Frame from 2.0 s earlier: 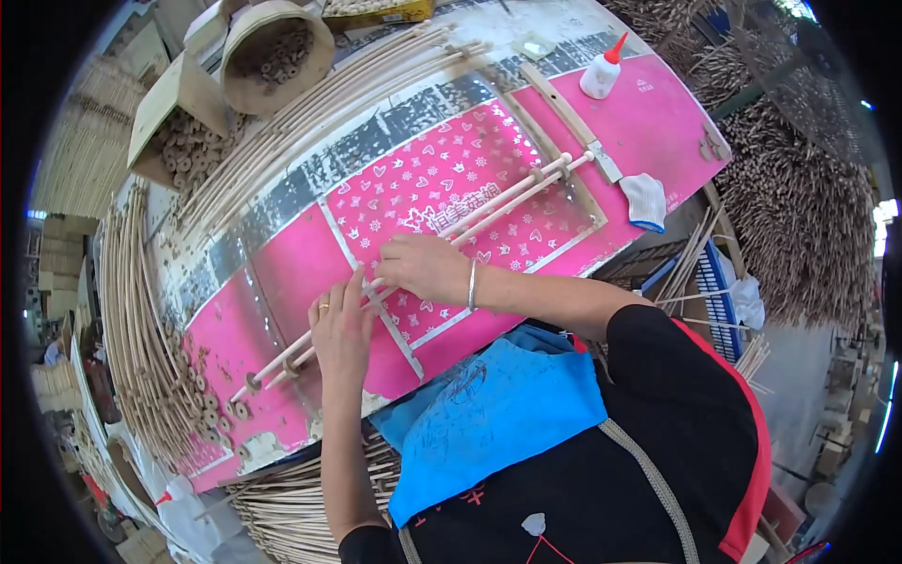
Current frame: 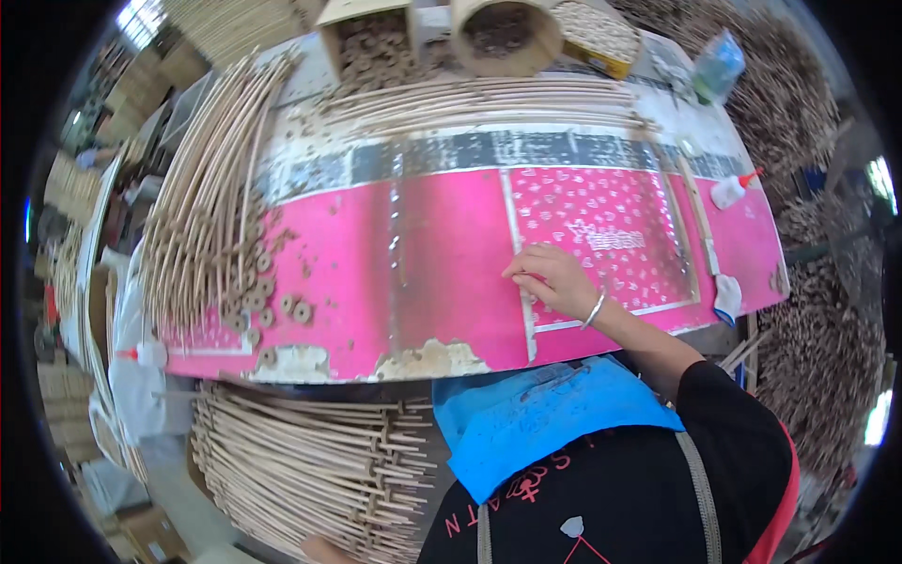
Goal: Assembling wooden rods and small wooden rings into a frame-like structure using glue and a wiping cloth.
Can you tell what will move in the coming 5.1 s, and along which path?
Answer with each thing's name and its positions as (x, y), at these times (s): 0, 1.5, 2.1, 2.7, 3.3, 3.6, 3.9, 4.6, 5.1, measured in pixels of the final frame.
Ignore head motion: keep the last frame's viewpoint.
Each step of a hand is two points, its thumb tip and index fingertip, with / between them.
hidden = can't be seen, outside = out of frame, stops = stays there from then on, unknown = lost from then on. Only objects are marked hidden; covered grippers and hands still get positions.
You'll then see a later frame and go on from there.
white work glove with blue cuff: (727, 298) (636, 162) (672, 278) (585, 211) (389, 173) (396, 236) (396, 236) (566, 271) (727, 262)
left hand: (304, 526)/(301, 529) (520, 294)/(536, 279) (530, 283)/(545, 270) (417, 297)/(422, 277) (367, 329)/(363, 310) (363, 327)/(351, 307) (362, 329)/(347, 309) (425, 226)/(415, 192) (486, 129)/(473, 79)
right hand: (516, 279)/(512, 276) (640, 165)/(640, 156) (675, 286)/(679, 282) (586, 189)/(583, 185) (385, 159)/(391, 152) (395, 232)/(399, 226) (389, 229)/(396, 222) (559, 260)/(562, 253) (730, 265)/(738, 253)

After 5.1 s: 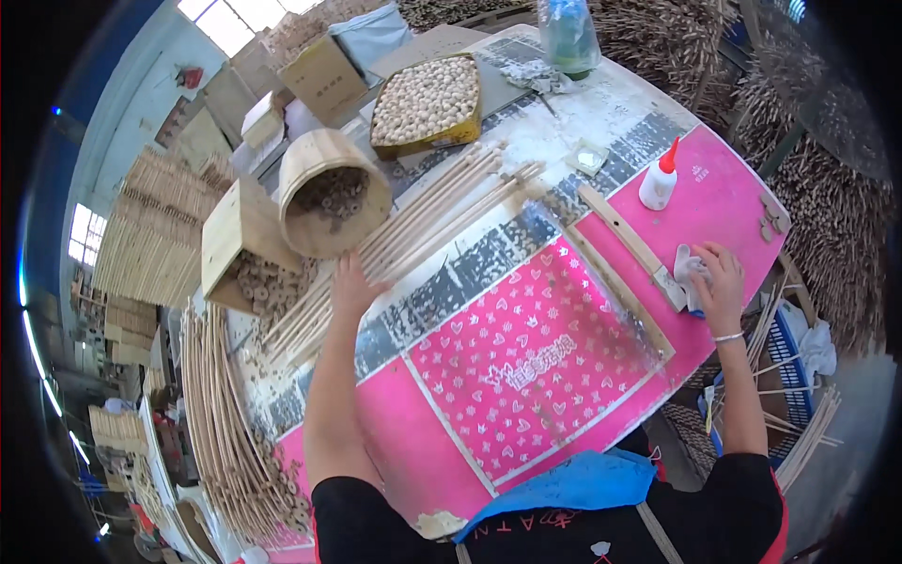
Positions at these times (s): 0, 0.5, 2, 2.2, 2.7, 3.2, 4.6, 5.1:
bunch of ball-tipped wooden rods: (395, 247) (398, 250) (399, 262) (406, 278) (501, 380) (511, 390) (515, 380) (514, 373)
left hand: (390, 286)/(351, 246) (386, 293)/(363, 259) (373, 288)/(378, 264) (375, 318)/(382, 293) (461, 437)/(456, 395) (464, 406)/(466, 383) (478, 351)/(487, 329) (495, 374)/(503, 355)
right hand: (696, 274)/(699, 255) (655, 290)/(654, 275) (623, 326)/(618, 316) (625, 334)/(620, 325) (577, 383)/(571, 361) (587, 391)/(583, 378) (581, 361)/(582, 351) (581, 343)/(578, 339)

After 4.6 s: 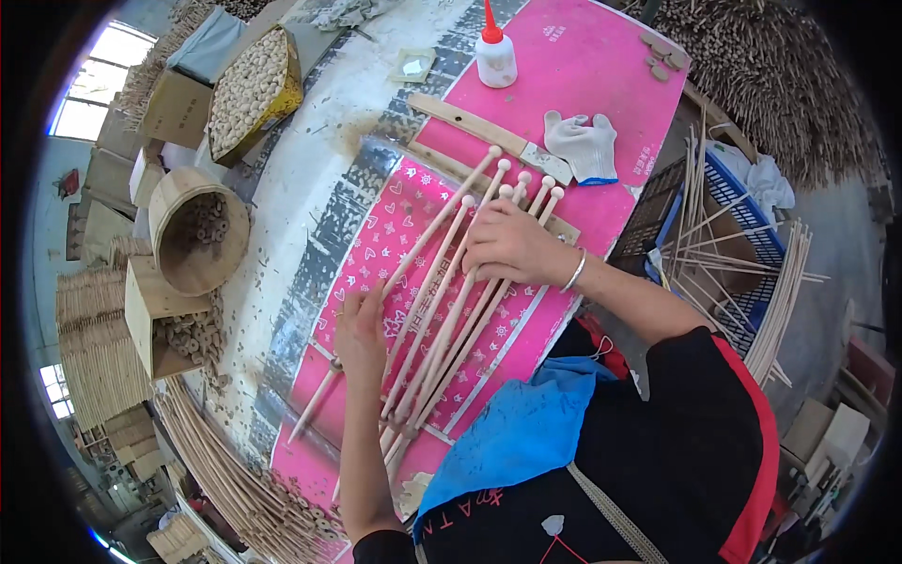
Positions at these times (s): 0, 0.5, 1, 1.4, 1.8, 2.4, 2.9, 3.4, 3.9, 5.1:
bunch of ball-tipped wooden rods: (434, 317) (429, 311) (430, 299) (421, 296) (418, 300) (423, 297) (417, 288) stops
left hand: (377, 309)/(375, 283) (399, 325)/(399, 303) (409, 289)/(408, 258) (347, 307)/(339, 284) (342, 327)/(327, 303) (355, 342)/(352, 322) (347, 331)/(352, 304) (352, 326)/(358, 299) (346, 326)/(351, 302) (445, 365)/(426, 327)
right hand: (475, 280)/(471, 270) (472, 259)/(466, 257) (472, 232)/(468, 230) (430, 230)/(424, 228) (436, 197)/(424, 189) (438, 227)/(439, 221) (480, 176)/(477, 171) (503, 164)/(500, 159) (481, 143)/(478, 141) (528, 157)/(527, 149)

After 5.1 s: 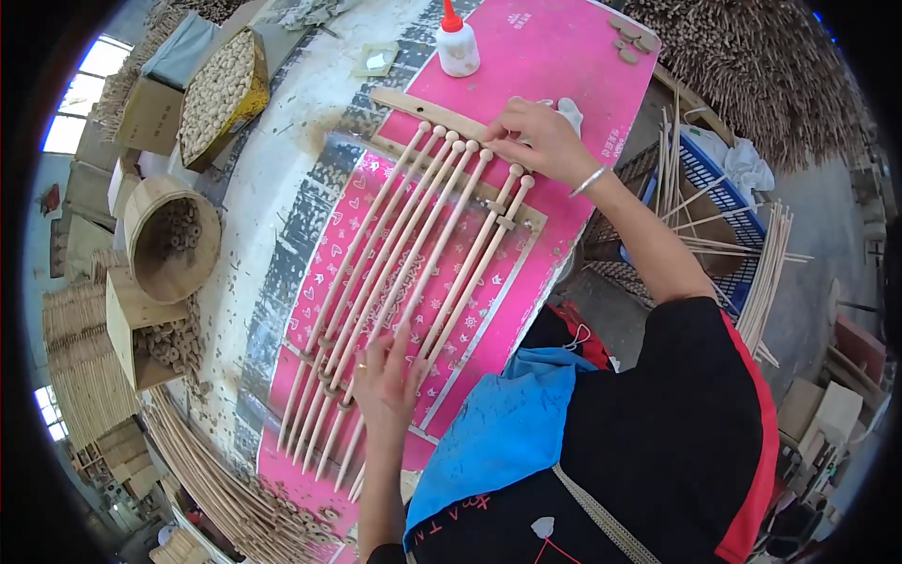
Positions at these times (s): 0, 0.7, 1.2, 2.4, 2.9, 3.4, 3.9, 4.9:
white glue bottle with red nozzle: (457, 47) (457, 47) (457, 47) (457, 47) (457, 47) (463, 66) (478, 138) (474, 144)
left hand: (418, 361)/(397, 323) (402, 356)/(392, 330) (396, 359)/(394, 335) (401, 360)/(396, 336) (351, 344)/(311, 322) (356, 307)/(320, 285) (355, 306)/(324, 283) unknown
right hand: (492, 146)/(492, 138) (507, 183)/(499, 169) (518, 190)/(514, 180) (524, 150)/(517, 144) (464, 74)/(487, 28) (462, 90)/(462, 51) (489, 150)/(483, 114) (481, 150)/(480, 122)

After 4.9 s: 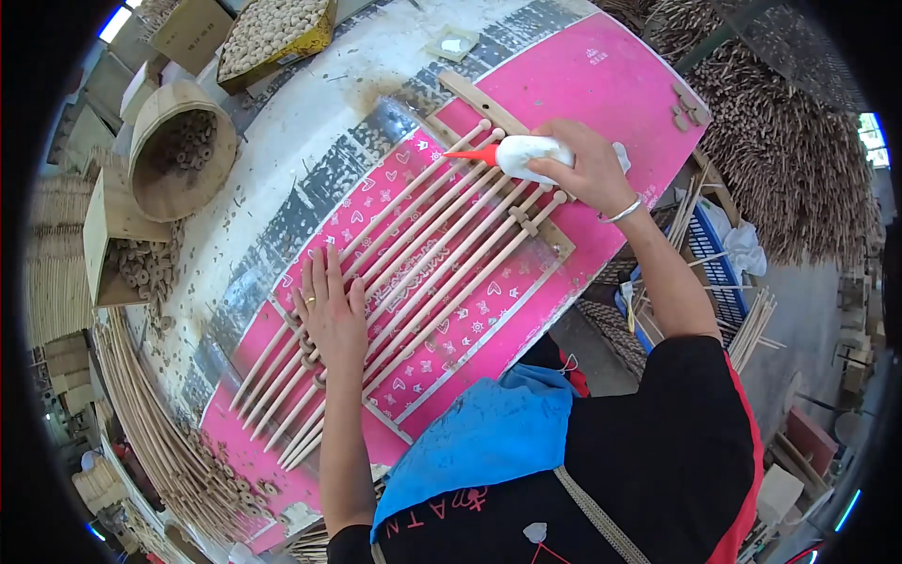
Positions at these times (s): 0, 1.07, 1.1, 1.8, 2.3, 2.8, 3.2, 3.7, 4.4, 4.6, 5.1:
white glue bottle with red nozzle: (530, 157) (551, 175) (552, 175) (564, 191) (575, 196) (587, 205) (591, 207) (600, 157) (546, 70) stops
ball-tipped wooden rod with ring: (413, 288) (413, 288) (413, 288) (413, 288) (413, 288) (413, 288) (413, 288) (413, 288) (392, 320) (395, 316) (416, 304)
right hand: (534, 164)/(540, 138) (553, 183)/(557, 157) (554, 183)/(558, 157) (568, 198)/(569, 173) (578, 203)/(579, 177) (591, 211)/(590, 186) (596, 214)/(597, 186) (604, 157)/(600, 136) (577, 73)/(593, 49) (575, 129)/(572, 108) (418, 405)/(391, 375)

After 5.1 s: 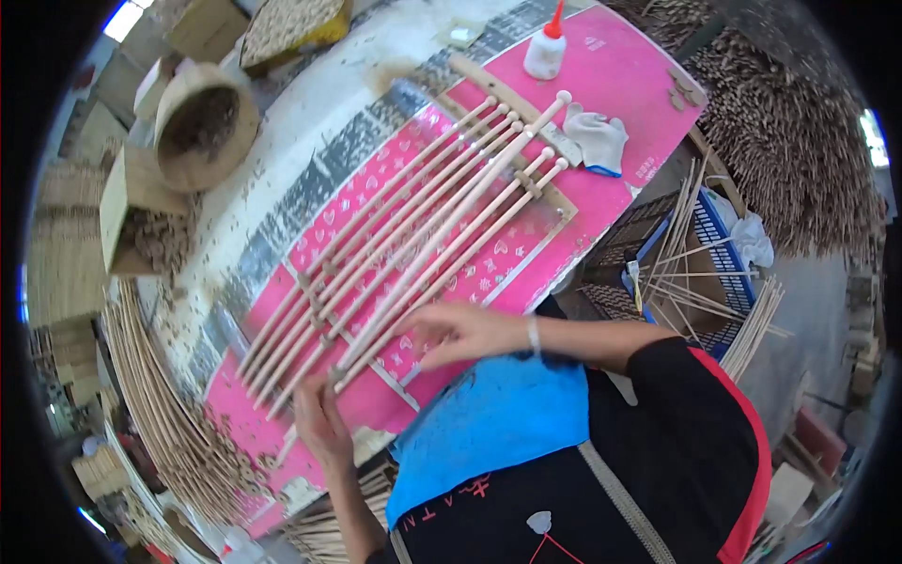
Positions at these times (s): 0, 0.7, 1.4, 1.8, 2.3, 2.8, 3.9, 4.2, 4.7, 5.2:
ball-tipped wooden rod with ring: (423, 261) (418, 265) (440, 294) (455, 305) (453, 300) (447, 303) (453, 296) (454, 296) (445, 307) (445, 307)
left hand: (327, 388)/(325, 382) (335, 415)/(335, 399) (338, 421)/(336, 415) (362, 408)/(360, 401) (368, 395)/(363, 388) (330, 363)/(321, 347) (400, 357)/(403, 337) (402, 357)/(402, 335) (328, 352)/(316, 337) (318, 370)/(306, 357)
right hand: (423, 362)/(396, 332) (421, 268)/(406, 261) (512, 213)/(495, 213) (546, 205)/(553, 224) (555, 219)/(558, 200) (565, 213)/(568, 201) (549, 214)/(544, 200) (555, 213)/(550, 196) (562, 213)/(558, 203) (452, 307)/(446, 301)

